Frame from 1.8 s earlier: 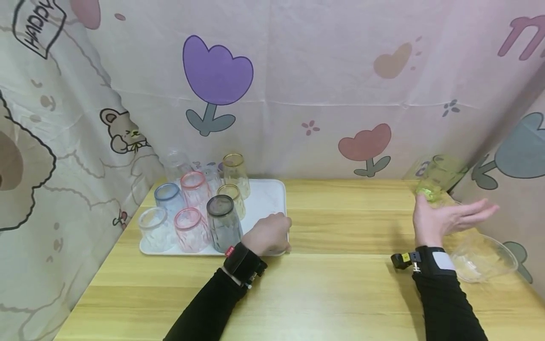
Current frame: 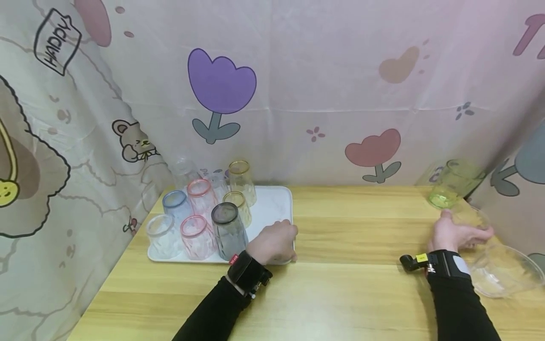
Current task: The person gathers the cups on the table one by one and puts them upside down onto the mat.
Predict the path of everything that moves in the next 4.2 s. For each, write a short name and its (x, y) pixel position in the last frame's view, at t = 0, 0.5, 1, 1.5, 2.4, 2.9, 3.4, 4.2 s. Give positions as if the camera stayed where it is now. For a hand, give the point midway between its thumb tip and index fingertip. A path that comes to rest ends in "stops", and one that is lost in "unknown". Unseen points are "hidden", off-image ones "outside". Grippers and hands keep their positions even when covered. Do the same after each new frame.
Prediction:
small clear glass: (467, 228) (420, 197) (354, 197) (324, 208) (312, 214) (282, 177) (281, 172) (278, 185)
left hand: (298, 255) (297, 255) (302, 242) (319, 215) (318, 212) (289, 172) (284, 165) (280, 182)
right hand: (480, 219) (437, 194) (367, 191) (337, 202) (322, 212) (306, 221) (293, 233) (292, 237)

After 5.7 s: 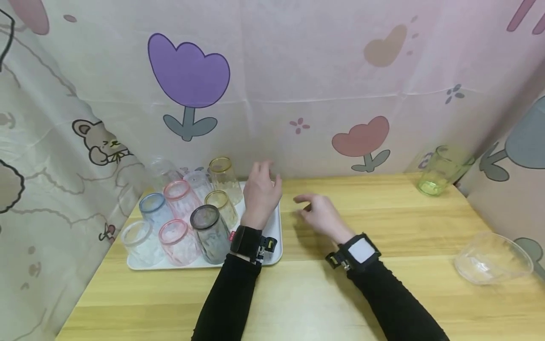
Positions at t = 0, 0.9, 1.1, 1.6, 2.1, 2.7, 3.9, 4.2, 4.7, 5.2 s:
tall green glass: (442, 171) (442, 171) (442, 171) (442, 171) (442, 171) (446, 166) (374, 156) (348, 163) (322, 175) (323, 175)
left hand: (279, 170) (281, 214) (283, 214) (284, 215) (285, 215) (285, 215) (285, 215) (285, 216) (284, 215) (288, 206)
right hand: (300, 208) (401, 152) (431, 156) (458, 172) (462, 164) (464, 164) (396, 146) (367, 155) (344, 166) (345, 164)

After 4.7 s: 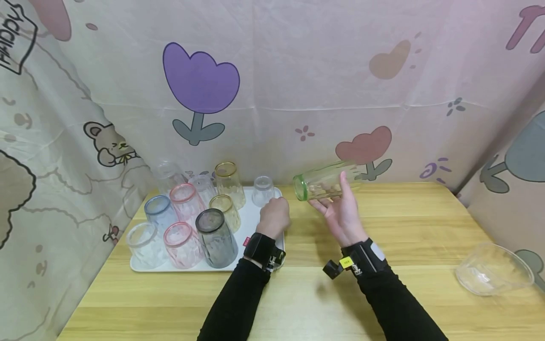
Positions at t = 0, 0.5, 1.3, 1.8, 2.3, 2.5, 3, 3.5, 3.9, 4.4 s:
tall green glass: (328, 182) (329, 182) (320, 184) (321, 185) (309, 177) (295, 175) (279, 178) (271, 189) (269, 199) (267, 204)
left hand: (288, 220) (292, 211) (311, 187) (315, 187) (305, 174) (295, 168) (280, 166) (276, 172) (275, 182) (271, 188)
right hand: (348, 173) (348, 172) (343, 177) (333, 179) (332, 185) (328, 188) (295, 216) (286, 232) stops

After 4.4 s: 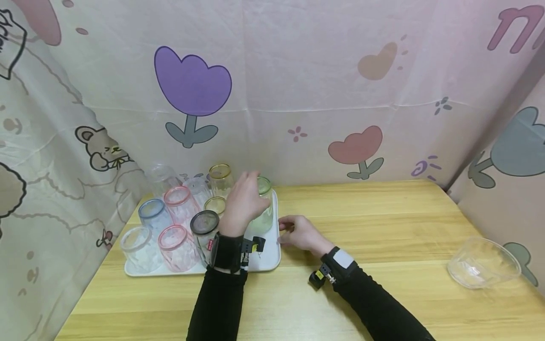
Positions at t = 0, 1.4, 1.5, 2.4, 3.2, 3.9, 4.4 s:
left hand: (265, 188) (265, 189) (266, 183) (291, 205) (279, 245) (281, 249) (282, 249)
right hand: (281, 234) (280, 233) (280, 231) (348, 195) (454, 220) (519, 249) (500, 254)

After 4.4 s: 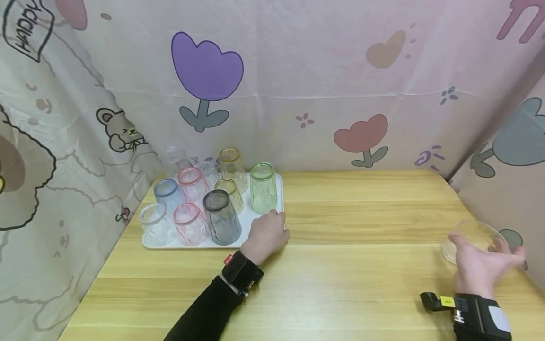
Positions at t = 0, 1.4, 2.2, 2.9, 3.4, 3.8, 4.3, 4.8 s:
large wide clear glass: (474, 244) (367, 193) (302, 195) (294, 193) (276, 183) (267, 187) (266, 194) (264, 211)
left hand: (287, 230) (287, 231) (302, 200) (296, 196) (282, 181) (276, 179) (280, 186) (279, 204)
right hand: (495, 239) (380, 184) (316, 181) (306, 192) (298, 203) (288, 229) stops

